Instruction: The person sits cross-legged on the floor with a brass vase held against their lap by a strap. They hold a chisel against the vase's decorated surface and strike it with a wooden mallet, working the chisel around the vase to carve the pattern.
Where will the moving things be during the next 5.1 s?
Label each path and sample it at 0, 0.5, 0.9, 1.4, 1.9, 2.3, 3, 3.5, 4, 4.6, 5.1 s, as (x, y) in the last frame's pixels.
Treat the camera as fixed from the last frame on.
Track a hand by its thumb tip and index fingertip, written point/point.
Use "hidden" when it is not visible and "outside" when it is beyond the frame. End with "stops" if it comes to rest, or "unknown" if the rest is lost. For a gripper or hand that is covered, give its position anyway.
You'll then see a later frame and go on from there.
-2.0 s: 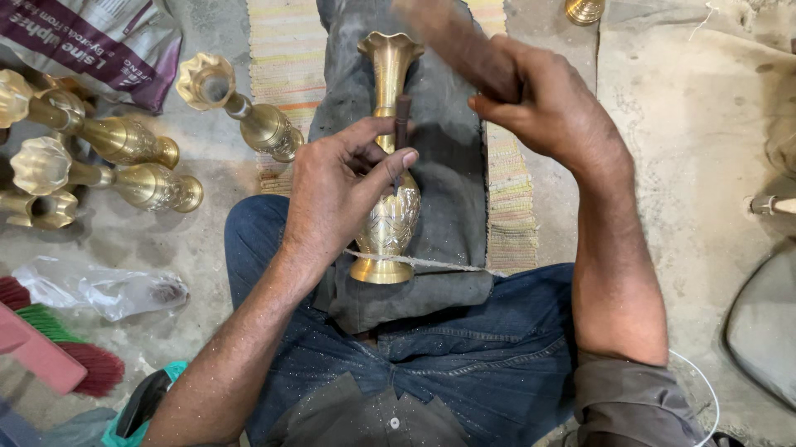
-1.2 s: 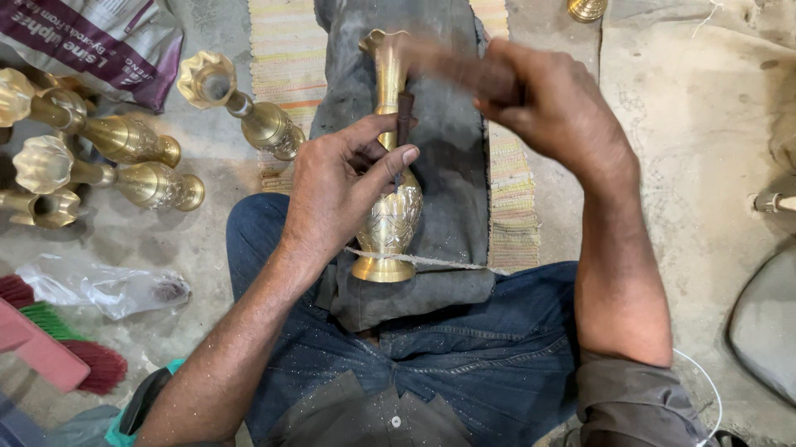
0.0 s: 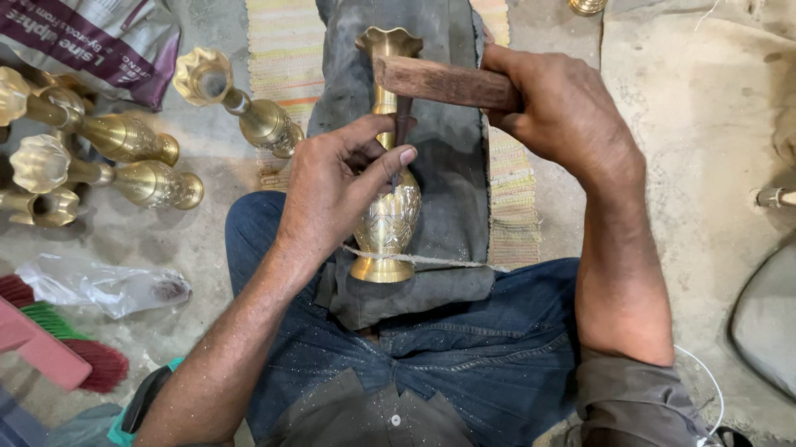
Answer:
wooden stick mallet: (454, 84) (464, 53) (461, 75) (471, 49) (449, 90) (448, 92) (454, 87) (469, 58) (507, 43) (458, 65) (435, 100)
dark metal chisel: (400, 137) (402, 141) (400, 139) (398, 138) (398, 142) (399, 145) (396, 143) (396, 144) (394, 145) (394, 149) (392, 152)
left hand: (408, 158)/(403, 132) (409, 164)/(403, 134) (407, 162)/(405, 129) (404, 163)/(401, 133) (406, 164)/(401, 135) (404, 166)/(399, 134) (402, 166)/(397, 139) (403, 169)/(404, 134) (400, 170)/(398, 136) stops
right hand: (479, 106)/(485, 70) (476, 116)/(482, 75) (478, 111)/(475, 61) (469, 109)/(473, 59) (479, 116)/(481, 73) (473, 114)/(475, 67) (477, 119)/(478, 78) (474, 115)/(487, 85) (469, 91)/(483, 63) (467, 115)/(480, 86) (463, 121)/(477, 95)

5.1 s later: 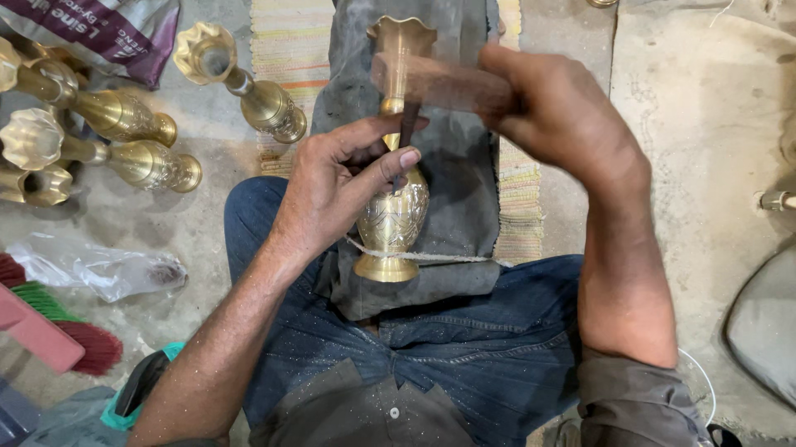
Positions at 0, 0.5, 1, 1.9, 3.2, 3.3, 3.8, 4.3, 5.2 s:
wooden stick mallet: (450, 84) (458, 69) (415, 171) (460, 28) (459, 85) (490, 42) (459, 84) (480, 47) (471, 59)
dark metal chisel: (405, 137) (403, 140) (312, 108) (411, 146) (416, 140) stops
engraved brass vase: (393, 173) (393, 173) (377, 177) (394, 176) stops
left hand: (413, 162)/(415, 120) (411, 163)/(416, 119) (311, 101)/(313, 77) (422, 169)/(417, 133) stops
right hand: (478, 108)/(494, 81) (481, 114)/(491, 72) (388, 218)/(430, 173) (464, 93)/(495, 41) (489, 103)/(500, 73) (484, 108)/(494, 78) (483, 111)/(492, 74) (478, 110)/(486, 71) (472, 111)/(482, 79)

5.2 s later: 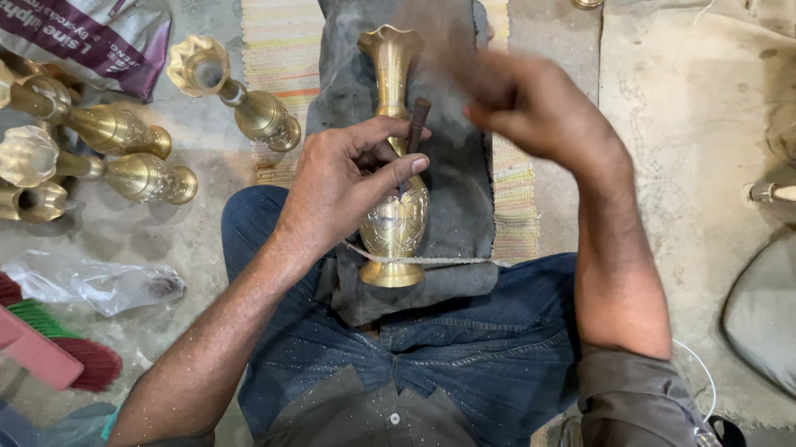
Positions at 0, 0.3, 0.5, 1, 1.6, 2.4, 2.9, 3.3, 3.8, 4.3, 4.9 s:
wooden stick mallet: (466, 62) (450, 79) (450, 87) (470, 59) (448, 82) (447, 88) (464, 55) (447, 87) (446, 83) (444, 86) (450, 90)
right hand: (468, 113)/(477, 81) (466, 106)/(475, 72) (472, 115)/(479, 83) (473, 104)/(494, 82) (466, 105)/(473, 72) (470, 116)/(476, 81) (462, 102)/(489, 88) (469, 115)/(486, 92) (462, 109)/(486, 89) (469, 108)/(473, 75) (473, 115)/(476, 78)

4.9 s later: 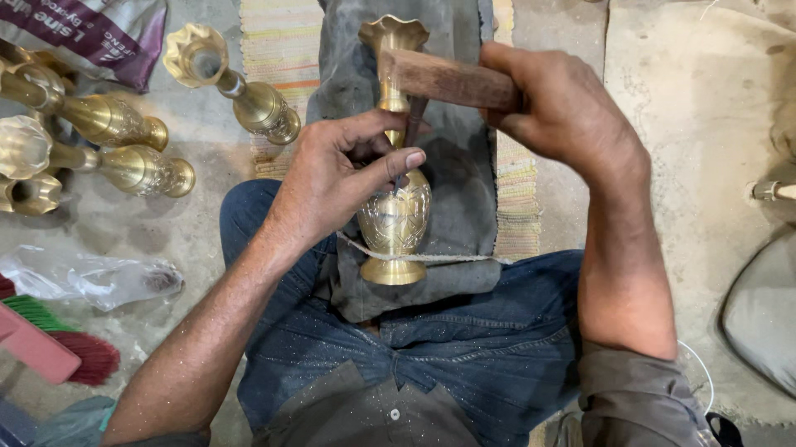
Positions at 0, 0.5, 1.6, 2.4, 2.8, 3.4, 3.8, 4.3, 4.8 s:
wooden stick mallet: (456, 82) (539, 48) (501, 40) (491, 48) (492, 49) (462, 55) (466, 81) (445, 182) (460, 71)
dark metal chisel: (409, 137) (407, 130) (407, 132) (407, 134) (405, 134) (402, 134) (383, 133) (326, 105) (377, 141)
left hand: (415, 162)/(419, 128) (413, 156)/(418, 119) (412, 155)/(420, 115) (412, 159)/(423, 116) (411, 158)/(424, 118) (409, 157)/(422, 116) (379, 148)/(380, 105) (329, 110)/(324, 75) (397, 160)/(378, 127)
right hand: (480, 108)/(483, 70) (494, 60)/(514, 53) (473, 96)/(499, 78) (471, 102)/(490, 77) (472, 103)/(487, 74) (473, 99)/(498, 73) (460, 136)/(482, 100) (413, 215)/(422, 167) (473, 128)/(493, 92)

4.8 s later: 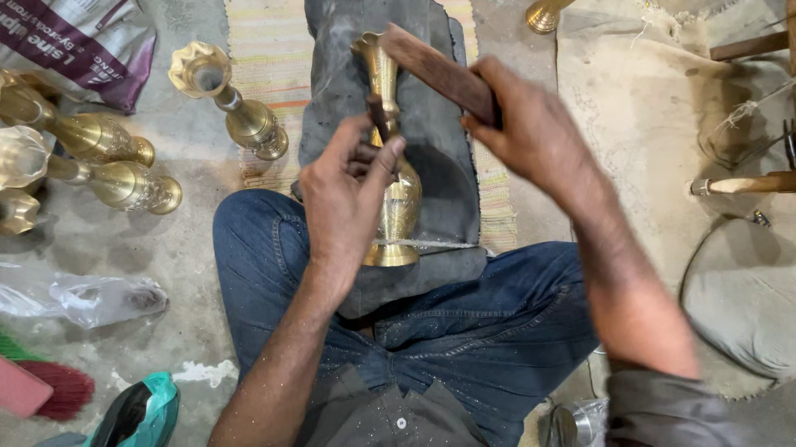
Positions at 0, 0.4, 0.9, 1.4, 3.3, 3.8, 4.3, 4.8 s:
wooden stick mallet: (445, 77) (437, 27) (435, 45) (454, 35) (428, 42) (418, 46) (443, 47) (470, 47)
right hand: (459, 124)/(474, 95) (481, 61)/(494, 20) (489, 70)/(491, 40) (485, 70)/(487, 44) (483, 76)/(481, 50) (483, 79)/(486, 60) unknown

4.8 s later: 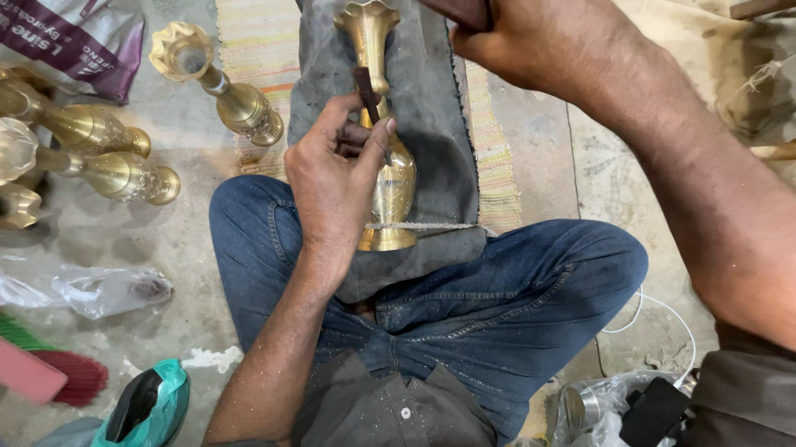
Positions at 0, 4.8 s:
dark metal chisel: (373, 108) (376, 129)
left hand: (388, 126)/(374, 109) (391, 142)/(373, 109)
right hand: (473, 41)/(473, 21) (504, 69)/(502, 58)

